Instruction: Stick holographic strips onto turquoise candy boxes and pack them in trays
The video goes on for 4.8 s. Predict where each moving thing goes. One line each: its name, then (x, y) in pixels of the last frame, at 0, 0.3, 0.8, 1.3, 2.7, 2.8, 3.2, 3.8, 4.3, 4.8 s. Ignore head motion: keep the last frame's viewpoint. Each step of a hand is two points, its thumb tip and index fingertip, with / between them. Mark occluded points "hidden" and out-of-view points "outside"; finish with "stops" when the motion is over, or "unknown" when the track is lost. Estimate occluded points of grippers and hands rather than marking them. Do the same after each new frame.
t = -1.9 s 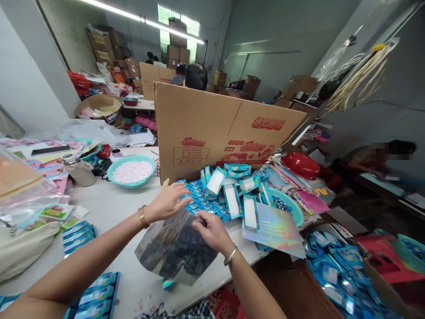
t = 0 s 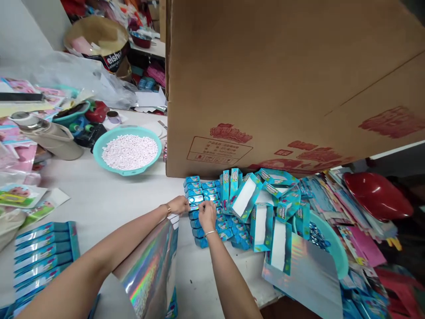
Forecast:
holographic sticker sheet: (147, 273) (155, 270) (160, 275) (139, 314) (150, 277) (152, 279) (158, 275) (162, 280) outside outside
holographic strip: hidden hidden hidden hidden (197, 221) (198, 219) (198, 215) (200, 217) (205, 239) (205, 239)
holographic strip: hidden hidden hidden hidden hidden hidden hidden hidden (181, 255) (199, 256)
left hand: (191, 209)/(186, 212) (191, 209)/(188, 211) (191, 215)/(185, 216) (183, 232)/(185, 233) (197, 221)/(186, 224) (196, 219)/(187, 222) (193, 216)/(191, 219) (193, 218)/(187, 223) (189, 264)/(190, 257) (182, 261)/(185, 257)
right hand: (202, 205)/(200, 208) (202, 205)/(200, 205) (204, 205)/(201, 200) (186, 247)/(187, 235) (203, 216)/(203, 219) (204, 214)/(202, 217) (205, 212)/(204, 213) (209, 214)/(206, 208) (194, 266)/(189, 260) (213, 274)/(207, 275)

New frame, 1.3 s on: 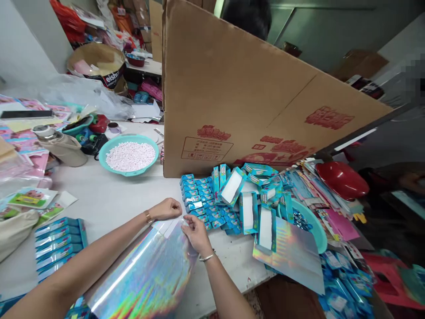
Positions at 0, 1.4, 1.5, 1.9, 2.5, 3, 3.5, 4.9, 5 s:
holographic sticker sheet: (147, 275) (154, 253) (156, 255) (161, 255) (164, 260) (143, 293) (165, 293) (158, 266) (158, 268)
holographic strip: hidden (192, 207) (193, 206) (193, 205) (195, 205) (199, 218) (199, 218) hidden hidden
holographic strip: hidden hidden hidden hidden hidden (180, 238) (195, 237) (193, 214) (193, 215)
left hand: (180, 213)/(182, 216) (192, 208)/(183, 212) (191, 207)/(184, 211) (189, 207)/(187, 210) (189, 208)/(184, 214) (186, 232)/(187, 230) (180, 237)/(183, 235) (190, 216)/(190, 219) (190, 216)/(190, 219)
right hand: (183, 226)/(184, 217) (197, 204)/(197, 207) (198, 204)/(197, 206) (199, 203)/(198, 204) (202, 203)/(200, 199) (190, 238)/(186, 233) (205, 240)/(201, 243) (201, 209)/(201, 208) (201, 209)/(201, 207)

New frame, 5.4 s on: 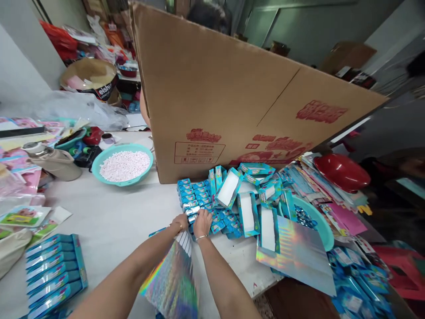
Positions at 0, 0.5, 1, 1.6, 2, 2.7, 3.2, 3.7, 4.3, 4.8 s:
holographic sticker sheet: (171, 282) (133, 317) outside outside (156, 301) (171, 292) (176, 294) outside outside outside
holographic strip: hidden hidden (186, 284) (193, 249) (194, 232) (196, 225) (197, 225) (202, 239) stops
holographic strip: hidden hidden hidden hidden hidden hidden hidden hidden (197, 273) (201, 251)
left hand: (193, 221)/(191, 219) (188, 243)/(185, 244) (186, 267)/(185, 265) (168, 267)/(180, 250) (193, 234)/(186, 239) (191, 230)/(190, 232) (197, 229)/(190, 232) (185, 259)/(185, 260) (194, 254)/(190, 261) (189, 274)/(196, 251)
right hand: (199, 215)/(197, 211) (190, 254)/(189, 246) (199, 275)/(193, 274) (206, 244)/(203, 247) (200, 228)/(199, 232) (202, 221)/(200, 222) (207, 223)/(204, 218) (198, 261)/(194, 255) (206, 260)/(201, 264) (213, 242)/(212, 248)

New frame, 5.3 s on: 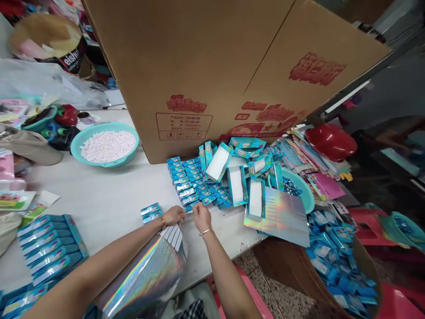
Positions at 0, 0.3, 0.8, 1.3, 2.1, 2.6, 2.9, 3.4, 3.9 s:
holographic sticker sheet: (146, 276) (148, 272) (154, 269) (162, 268) (125, 300) (141, 267) (100, 271) (130, 232) (142, 224)
holographic strip: hidden hidden hidden hidden (153, 237) (153, 212) (157, 191) (166, 175) (171, 176)
left hand: (188, 215)/(185, 221) (184, 215)/(184, 218) (185, 212)/(186, 216) (192, 212)/(189, 211) (157, 218)/(159, 222) (148, 208)/(153, 208) (151, 214)/(159, 199) (165, 180)/(163, 184) (169, 180)/(169, 182)
right hand: (196, 208)/(194, 210) (195, 206)/(193, 208) (196, 205)/(193, 204) (199, 205)/(197, 203) (167, 224)/(159, 216) (163, 201)/(162, 205) (166, 182)/(168, 187) (172, 172)/(174, 176) (179, 173)/(178, 176)

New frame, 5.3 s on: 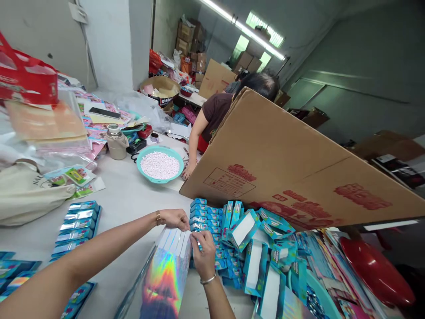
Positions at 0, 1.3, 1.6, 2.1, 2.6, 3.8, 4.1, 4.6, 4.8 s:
holographic sticker sheet: (163, 276) (165, 268) (149, 246) (152, 247) (160, 247) (166, 247) (187, 261) outside outside
holographic strip: (186, 242) (188, 231) (200, 219) (198, 212) (197, 210) (205, 213) hidden hidden hidden
left hand: (187, 233)/(188, 233) (181, 221)/(184, 223) (173, 213)/(174, 216) (196, 211)/(192, 215) (193, 210)/(192, 213) (197, 195)/(192, 200) (208, 204)/(205, 203) outside/(255, 288) outside
right hand: (194, 237)/(190, 234) (193, 224)/(190, 226) (204, 216)/(203, 220) (204, 210)/(202, 214) (205, 208)/(203, 211) (196, 236)/(195, 227) (202, 258)/(203, 251) outside outside

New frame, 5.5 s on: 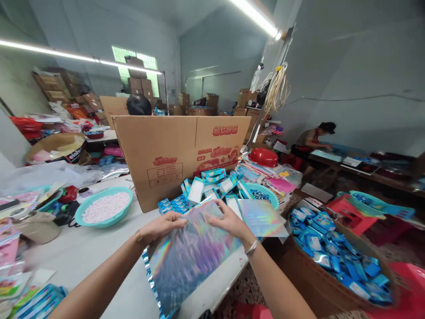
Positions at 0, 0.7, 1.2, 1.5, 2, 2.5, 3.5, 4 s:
holographic sticker sheet: (189, 253) (196, 231) (190, 239) (178, 240) (180, 255) (176, 253) (132, 261) (139, 247)
holographic strip: hidden hidden hidden hidden hidden (165, 223) (162, 206) (157, 208)
left hand: (189, 222)/(184, 234) (173, 213)/(174, 211) (166, 216)/(169, 220) unknown
right hand: (209, 219)/(208, 209) (214, 219)/(212, 216) (207, 224)/(206, 228) (190, 220)/(191, 210) (171, 224)/(167, 223) (167, 220)/(165, 222) (164, 201)/(167, 204) (160, 203)/(162, 206)

